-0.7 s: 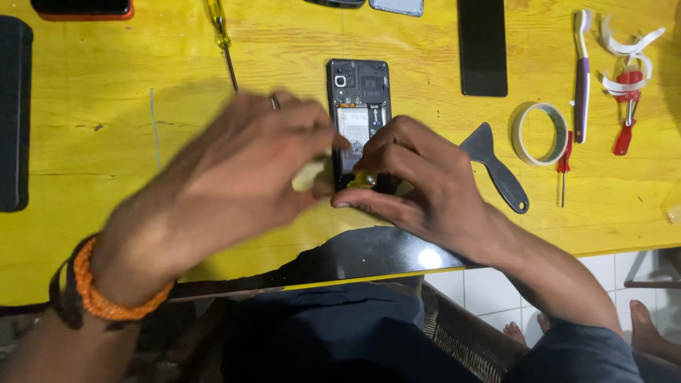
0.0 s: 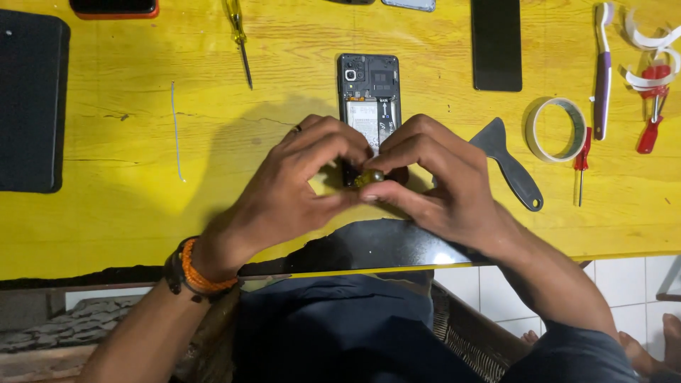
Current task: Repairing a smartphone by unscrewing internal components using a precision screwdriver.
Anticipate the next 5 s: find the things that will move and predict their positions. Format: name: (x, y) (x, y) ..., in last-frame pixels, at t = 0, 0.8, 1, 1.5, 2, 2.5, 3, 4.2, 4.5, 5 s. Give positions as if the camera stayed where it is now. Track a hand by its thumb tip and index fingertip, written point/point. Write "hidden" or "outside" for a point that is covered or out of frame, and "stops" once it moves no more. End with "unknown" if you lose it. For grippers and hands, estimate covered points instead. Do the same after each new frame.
yellow-handled precision screwdriver: (368, 178) (371, 176) (372, 173) (366, 176) (374, 178) (385, 178) (374, 172) (376, 166) (376, 162) (588, 89)
left hand: (378, 202)/(359, 175) (382, 216)/(377, 169) (360, 183)/(363, 185) (355, 182)/(360, 178) (361, 180)/(359, 185) (369, 186)/(376, 176) (378, 198)/(379, 168) (375, 189)/(374, 169) (369, 174)/(368, 172) (320, 153)/(372, 140)
right hand: (360, 202)/(374, 169) (362, 195)/(362, 165) (377, 183)/(363, 154) (369, 195)/(361, 158) (376, 191)/(362, 160) (366, 202)/(361, 173) (365, 190)/(365, 163) (366, 181)/(372, 160) (361, 179)/(383, 162) (657, 57)/(651, 59)

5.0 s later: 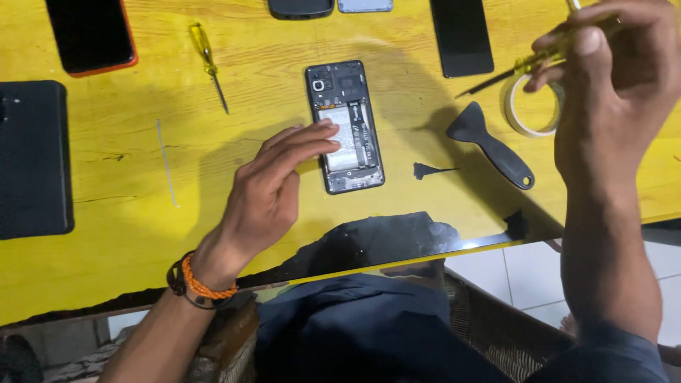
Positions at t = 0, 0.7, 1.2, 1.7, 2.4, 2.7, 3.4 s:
yellow-handled precision screwdriver: (532, 64) (468, 68) (463, 132) (454, 149) (450, 165) (450, 169) (449, 177)
left hand: (289, 164)/(333, 145) (280, 166)/(322, 145) (388, 189)/(371, 161) (391, 180)/(388, 171) (392, 186)/(385, 185) stops
right hand: (586, 22)/(588, 24) (486, 48)/(492, 40) (511, 113)/(506, 98) (499, 135)/(494, 118) (489, 156)/(495, 135) (488, 162)/(495, 142) (476, 178)/(489, 153)

